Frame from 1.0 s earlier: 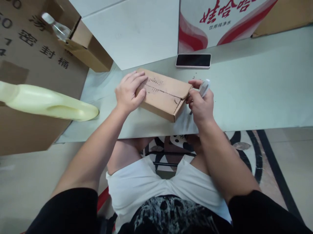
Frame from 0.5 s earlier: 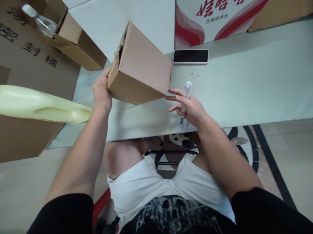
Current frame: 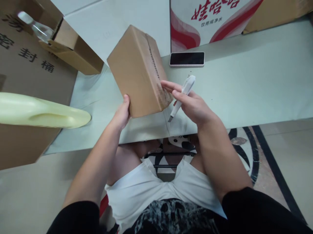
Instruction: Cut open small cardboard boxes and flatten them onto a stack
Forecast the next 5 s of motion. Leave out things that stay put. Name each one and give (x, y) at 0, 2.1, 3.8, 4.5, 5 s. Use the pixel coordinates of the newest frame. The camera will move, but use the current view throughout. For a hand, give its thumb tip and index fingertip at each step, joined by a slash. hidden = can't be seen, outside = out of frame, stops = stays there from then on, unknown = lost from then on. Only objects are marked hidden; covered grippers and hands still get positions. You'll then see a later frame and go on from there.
small brown cardboard box with clear tape: (139, 73) (138, 91) stops
white utility knife: (182, 98) (168, 124) (176, 123) (172, 131) (179, 131)
left hand: (126, 93)/(139, 98) (128, 104)/(146, 92) (132, 105)/(145, 94) stops
right hand: (170, 91)/(158, 82) (155, 119)/(158, 117) (159, 116)/(164, 118) (157, 122)/(159, 124) (162, 122)/(163, 126)

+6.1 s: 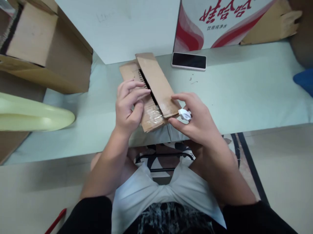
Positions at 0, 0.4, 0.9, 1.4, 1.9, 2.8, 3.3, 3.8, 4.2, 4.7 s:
small brown cardboard box with clear tape: (151, 92) (158, 85) (157, 86) (157, 85) (156, 87) (126, 79) (144, 87) (153, 91) (159, 88) (163, 87)
white utility knife: (185, 115) (195, 108) (196, 108) (196, 108) (197, 108) (174, 115) (195, 105) (186, 108) (191, 105) (193, 110)
left hand: (144, 101)/(152, 94) (158, 118)/(165, 112) (160, 122)/(160, 117) (164, 127)/(158, 118) (163, 127)/(154, 117) (48, 92)/(76, 98) (115, 91)/(125, 89) (147, 118)/(142, 106) (140, 105)/(135, 91) (136, 102)/(128, 89)
right hand: (168, 121)/(169, 100) (176, 105)/(174, 98) (176, 104)/(175, 99) (177, 104)/(176, 99) (178, 103)/(176, 100) (159, 120)/(154, 111) (179, 102)/(179, 91) (167, 113)/(170, 100) (171, 108)/(178, 98) (175, 118)/(176, 106)

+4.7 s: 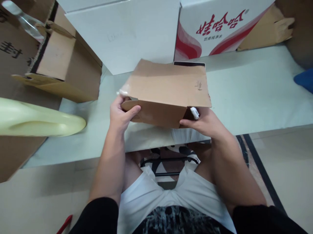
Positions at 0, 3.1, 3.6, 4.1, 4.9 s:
small brown cardboard box with clear tape: (165, 93) (163, 126) (156, 120) (146, 85) outside
white utility knife: (195, 113) (212, 100) (205, 107) (213, 110) outside
right hand: (178, 121)/(179, 110) (191, 99)/(194, 104) (184, 111)/(188, 109) (209, 92)/(197, 97) outside

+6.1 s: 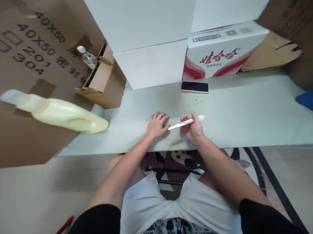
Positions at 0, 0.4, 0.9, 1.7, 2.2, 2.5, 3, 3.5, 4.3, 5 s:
white utility knife: (187, 122) (190, 119) (191, 117) (256, 105) (225, 118) (211, 124) (212, 116) (221, 114) (216, 110) (191, 124)
small brown cardboard box with torn flaps: (105, 83) (105, 83) (112, 87) (181, 139) (172, 123) (171, 122) (174, 120) (174, 118) (172, 126) (155, 80)
left hand: (169, 126)/(169, 119) (126, 92)/(123, 86) (107, 89)/(102, 83) (150, 117)/(154, 117) (148, 124)/(149, 125) (149, 126)/(148, 127) (151, 131)/(152, 129) (156, 121)/(154, 105) (157, 137)/(161, 116) (146, 106)/(153, 107)
right hand: (191, 107)/(183, 119) (196, 105)/(186, 118) (198, 102)/(187, 116) (229, 103)/(225, 103) unknown

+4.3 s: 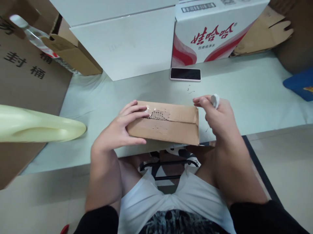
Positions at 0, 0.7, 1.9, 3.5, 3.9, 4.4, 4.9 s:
white utility knife: (215, 103) (187, 123) (191, 110) hidden (205, 138) (197, 140) (205, 142)
small brown cardboard box with torn flaps: (164, 124) (139, 67) (166, 101) (156, 104) stops
left hand: (147, 142)/(149, 115) (129, 103)/(139, 103) (152, 114)/(154, 113) (148, 125)/(159, 114) stops
right hand: (196, 99)/(193, 105) (173, 126)/(162, 103) (175, 114)/(172, 102) unknown

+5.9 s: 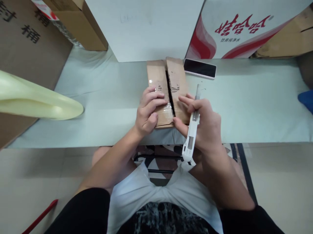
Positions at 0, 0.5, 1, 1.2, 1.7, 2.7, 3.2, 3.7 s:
white utility knife: (192, 131) (210, 114) (200, 112) (203, 111) (210, 109) (249, 121) (270, 121) (217, 117)
small brown cardboard box with torn flaps: (168, 92) (148, 78) (161, 85) (163, 85) (163, 81) (167, 102) (168, 113) (170, 123)
left hand: (157, 116)/(168, 105) (128, 94)/(132, 87) (152, 119)/(147, 109) (146, 116)/(145, 102) (151, 104)/(140, 93) unknown
right hand: (174, 120)/(187, 115) (198, 97)/(203, 101) (187, 104)/(201, 102) (185, 106)/(204, 100) (197, 98)/(211, 101) (221, 110)/(229, 105) (239, 102)/(237, 102) (198, 113)/(207, 99)

